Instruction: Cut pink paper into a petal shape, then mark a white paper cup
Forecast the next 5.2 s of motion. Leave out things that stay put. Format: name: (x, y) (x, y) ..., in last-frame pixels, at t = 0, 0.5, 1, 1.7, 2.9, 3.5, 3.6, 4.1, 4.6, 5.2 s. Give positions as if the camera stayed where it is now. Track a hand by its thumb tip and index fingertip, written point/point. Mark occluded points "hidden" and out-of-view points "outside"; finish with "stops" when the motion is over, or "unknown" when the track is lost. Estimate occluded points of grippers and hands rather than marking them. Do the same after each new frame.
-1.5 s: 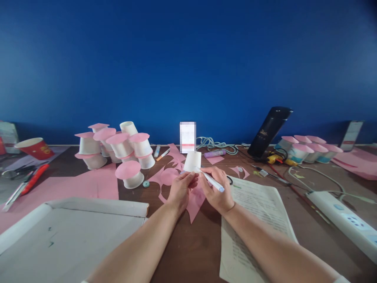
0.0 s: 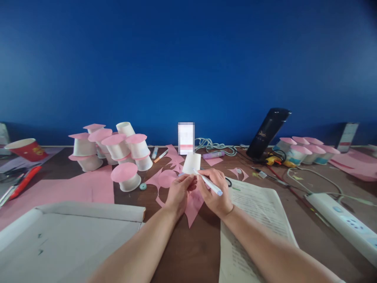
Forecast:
white paper cup: (192, 164) (192, 164) (192, 164) (190, 163) (181, 159) (186, 160) (186, 160) (188, 160) stops
white marker with purple end: (210, 184) (212, 183) (212, 183) (214, 182) (205, 189) stops
left hand: (196, 175)/(195, 178) (195, 175)/(195, 177) (196, 175)/(196, 177) (194, 174)/(193, 175) (188, 170)/(192, 170) (191, 172)/(195, 171) (191, 172)/(195, 172) (191, 172)/(195, 175) stops

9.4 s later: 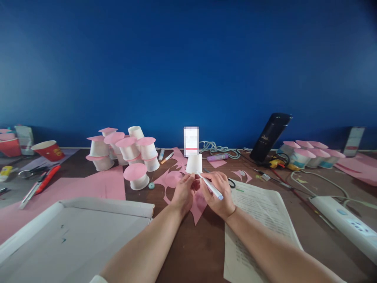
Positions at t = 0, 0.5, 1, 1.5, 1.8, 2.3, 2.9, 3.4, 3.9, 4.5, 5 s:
white paper cup: (194, 164) (195, 164) (195, 163) (198, 164) (198, 165) (208, 169) (205, 173) (193, 167) stops
white marker with purple end: (211, 187) (212, 186) (212, 188) (213, 187) (214, 188) (225, 166) (221, 170) (215, 185) (213, 185) stops
left hand: (197, 173)/(197, 176) (197, 173)/(198, 176) (200, 174)/(202, 178) (203, 176)/(205, 180) (203, 176)/(206, 180) (211, 180)/(214, 184) (199, 175)/(201, 176) (192, 173)/(189, 174) (195, 173)/(191, 177) (195, 172)/(194, 175) (196, 173)/(194, 174)
right hand: (203, 181)/(201, 177) (203, 180)/(202, 176) (203, 180)/(202, 176) (204, 180)/(203, 176) (205, 180)/(203, 176) (217, 163)/(220, 157) (213, 167)/(215, 159) (205, 180)/(201, 170) (203, 180)/(199, 174) stops

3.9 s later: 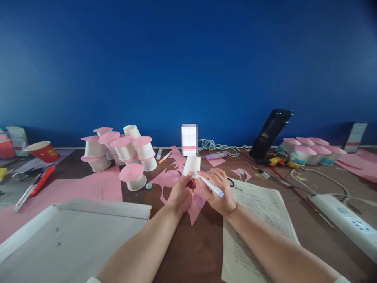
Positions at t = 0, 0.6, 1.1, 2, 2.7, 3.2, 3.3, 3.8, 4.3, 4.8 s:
white paper cup: (192, 166) (192, 167) (192, 167) (192, 166) (192, 167) (194, 167) (193, 167) (201, 171) (199, 169) (191, 168)
white marker with purple end: (211, 186) (209, 186) (208, 185) (209, 186) (209, 187) (208, 186) (211, 188) (218, 171) (219, 169) (215, 190)
left hand: (193, 173)/(189, 177) (193, 172)/(192, 175) (194, 173)/(192, 174) (193, 173)/(192, 173) (193, 172)/(192, 174) (194, 173)/(192, 175) (192, 173)/(190, 174) (196, 175)/(195, 176) (201, 177)/(199, 177) (192, 174)/(191, 174)
right hand: (201, 180)/(196, 174) (200, 181)/(196, 175) (200, 180)/(196, 175) (201, 180)/(197, 175) (200, 182)/(196, 176) (201, 181)/(195, 175) (202, 181)/(196, 175) (209, 168)/(211, 159) (210, 167)/(214, 159) (203, 180)/(198, 173)

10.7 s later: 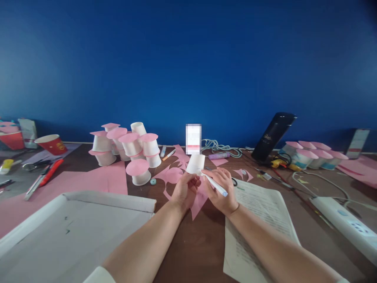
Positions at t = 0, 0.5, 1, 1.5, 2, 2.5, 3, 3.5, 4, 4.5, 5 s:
white marker with purple end: (216, 185) (215, 184) (215, 184) (216, 183) (226, 174) (225, 174) (223, 175) (220, 175) (225, 168) (222, 167) (218, 183)
left hand: (196, 174)/(195, 171) (196, 174)/(195, 171) (197, 174)/(195, 171) (196, 174)/(195, 172) (193, 172)/(191, 172) (195, 172)/(194, 172) (208, 176)/(206, 172) (190, 164)/(201, 166) (192, 165)/(196, 164) (209, 178)/(206, 171) (194, 168)/(197, 165)
right hand: (206, 179)/(201, 173) (205, 178)/(201, 173) (206, 178)/(201, 174) (205, 178)/(201, 175) (216, 165)/(215, 163) (208, 170)/(208, 170) (207, 173)/(211, 169) (205, 174)/(205, 169) (215, 163)/(218, 159) (215, 163)/(215, 158) (208, 175)/(204, 163)

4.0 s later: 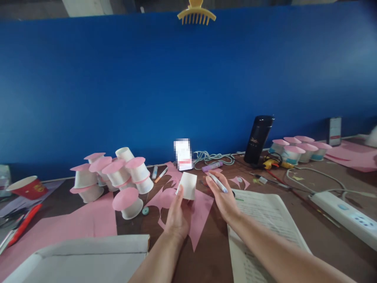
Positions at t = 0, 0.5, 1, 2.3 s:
white marker with purple end: (217, 182) (215, 181) (211, 202) (213, 200)
left hand: (183, 186)/(188, 182) (202, 198)/(199, 189) (186, 188)/(189, 183) (190, 189)/(194, 183)
right hand: (207, 179)/(209, 173) (206, 179)/(207, 172) (201, 194)/(194, 182) (201, 193)/(196, 186)

